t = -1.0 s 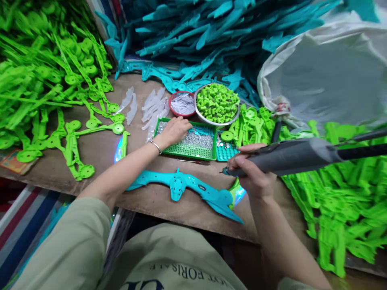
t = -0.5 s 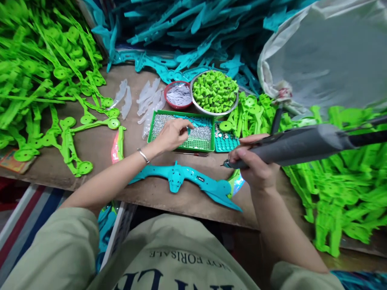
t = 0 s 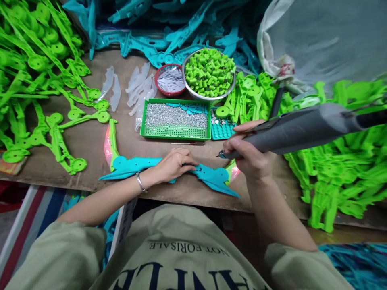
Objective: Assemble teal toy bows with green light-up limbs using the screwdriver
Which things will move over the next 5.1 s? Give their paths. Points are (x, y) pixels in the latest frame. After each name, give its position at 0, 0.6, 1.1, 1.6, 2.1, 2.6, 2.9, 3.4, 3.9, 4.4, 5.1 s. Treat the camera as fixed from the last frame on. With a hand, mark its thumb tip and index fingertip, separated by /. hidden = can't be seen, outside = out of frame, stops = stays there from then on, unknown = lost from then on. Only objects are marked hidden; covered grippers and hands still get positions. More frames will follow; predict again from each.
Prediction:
gray electric screwdriver: (290, 133) (288, 132) (292, 120) (227, 104) (216, 105) (241, 111) (240, 154) (225, 128) (214, 108) (205, 107) (226, 106)
left hand: (196, 168)/(199, 166) (195, 167)/(197, 167) (197, 172)/(194, 169) (189, 171)/(195, 166) (195, 181)/(201, 169) (199, 186)/(205, 173) stops
right hand: (232, 138)/(237, 131) (229, 138)/(231, 139) (228, 128)/(231, 130) (193, 110)/(199, 104) (187, 110)/(193, 106) (196, 121)/(203, 115) (200, 159)/(203, 150) unknown

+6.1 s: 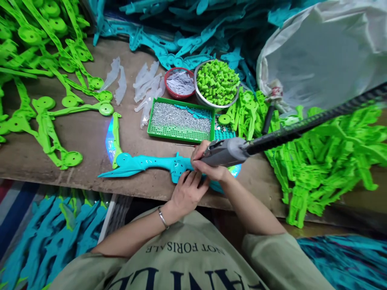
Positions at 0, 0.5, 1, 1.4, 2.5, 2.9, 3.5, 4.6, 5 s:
gray electric screwdriver: (223, 154) (331, 181) (332, 206) (310, 211) (382, 238) (378, 252) (374, 254) (345, 203) (331, 161)
left hand: (202, 185)/(209, 177) (193, 171)/(189, 155) (192, 170)/(192, 151) (193, 174)/(192, 154) unknown
right hand: (191, 163)/(196, 157) (264, 173)/(266, 166) (266, 195)/(271, 186) (257, 198)/(261, 189) (289, 211)/(295, 201) (285, 227)/(282, 209) (282, 231)/(279, 210) (280, 192)/(280, 179) (272, 158)/(268, 151)

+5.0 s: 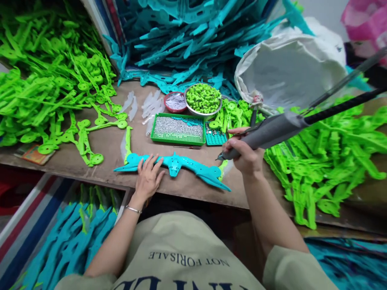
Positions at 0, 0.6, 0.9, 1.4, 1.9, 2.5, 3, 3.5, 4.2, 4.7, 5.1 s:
teal toy bow with green limbs: (174, 164) (172, 162) (171, 157) stops
gray electric screwdriver: (266, 135) (212, 114) (207, 113) (204, 112) (215, 107) (232, 144) (219, 133) (209, 116) (212, 114) (254, 140) (245, 148)
left hand: (162, 171)/(163, 159) (161, 169)/(162, 159) (169, 174)/(170, 159) (179, 174)/(170, 151) (179, 172)/(170, 149) (201, 175)/(193, 154) (198, 173)/(192, 155) (200, 171)/(191, 155) (200, 172)/(191, 155) (201, 172)/(193, 152) (201, 173)/(194, 152)
right hand: (228, 138)/(231, 137) (191, 116)/(196, 113) (188, 116)/(193, 114) (184, 116)/(189, 116) (191, 114)/(195, 112) (205, 149)/(209, 144) (195, 145)/(194, 138) (189, 124)/(191, 119) (190, 122)/(193, 117) (226, 145)/(228, 139) (213, 155)/(217, 152)

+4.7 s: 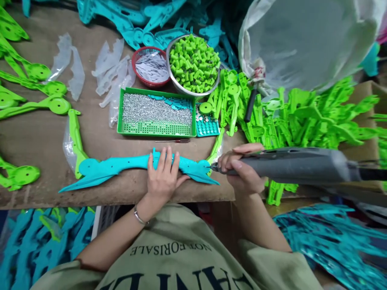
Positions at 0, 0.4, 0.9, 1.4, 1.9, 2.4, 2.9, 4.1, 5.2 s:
gray electric screwdriver: (287, 165) (260, 165) (253, 112) (223, 113) (228, 121) (176, 144) (188, 144) (227, 112) (195, 144)
left hand: (190, 174)/(180, 152) (190, 175)/(182, 152) (175, 176)/(164, 153) (154, 186)/(138, 163) (156, 184)/(144, 165) (156, 184)/(148, 167) (155, 183)/(147, 167) (158, 181)/(149, 162) (160, 183)/(151, 164)
right hand: (236, 161)/(239, 152) (211, 166)/(217, 162) (207, 119)/(212, 110) (190, 117)/(195, 111) (191, 124)/(196, 115) (142, 157)/(144, 145) (158, 146)/(160, 131) (191, 118)/(199, 121) (158, 156)/(155, 142)

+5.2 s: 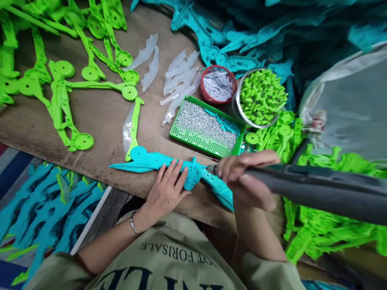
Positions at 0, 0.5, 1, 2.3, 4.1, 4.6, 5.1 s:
teal toy bow with green limbs: (192, 172) (192, 170) (193, 171) (191, 173) (180, 168) (179, 168) (193, 179)
gray electric screwdriver: (314, 190) (272, 142) (268, 144) (282, 157) (151, 145) (156, 157) (271, 160)
left hand: (188, 190)/(188, 169) (183, 188)/(191, 178) (179, 187)/(191, 179) (188, 191)/(192, 181) (185, 192)/(192, 185) (184, 190)/(191, 182) (169, 197)/(173, 194)
right hand: (237, 176)/(241, 163) (228, 136)/(235, 130) (225, 138)/(231, 135) (218, 150)/(223, 139) (120, 151)/(127, 143) (123, 159)/(132, 149) (221, 164)/(235, 149)

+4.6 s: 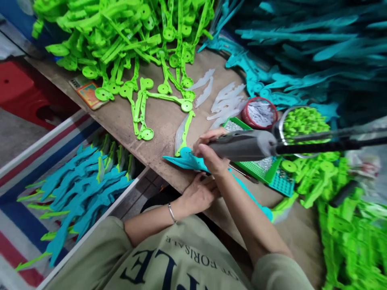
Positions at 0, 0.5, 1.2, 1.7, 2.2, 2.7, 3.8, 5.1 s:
teal toy bow with green limbs: (218, 172) (233, 183) (236, 180) (267, 183) (250, 187) (240, 188) (242, 198) (210, 229)
gray electric screwdriver: (241, 146) (331, 179) (333, 161) stops
left hand: (218, 194)/(225, 189) (207, 193)/(212, 192) (190, 164)/(201, 158) (197, 150)/(206, 151) (199, 161)/(207, 153) (204, 160)/(209, 158) (234, 208)/(249, 179) (188, 209)/(219, 216)
right hand: (203, 145)/(205, 141) (271, 173)/(287, 164) (261, 225)/(271, 218) (300, 228)/(313, 226) (278, 233)/(293, 238) (272, 240)/(294, 240) (263, 223)/(259, 216) unknown

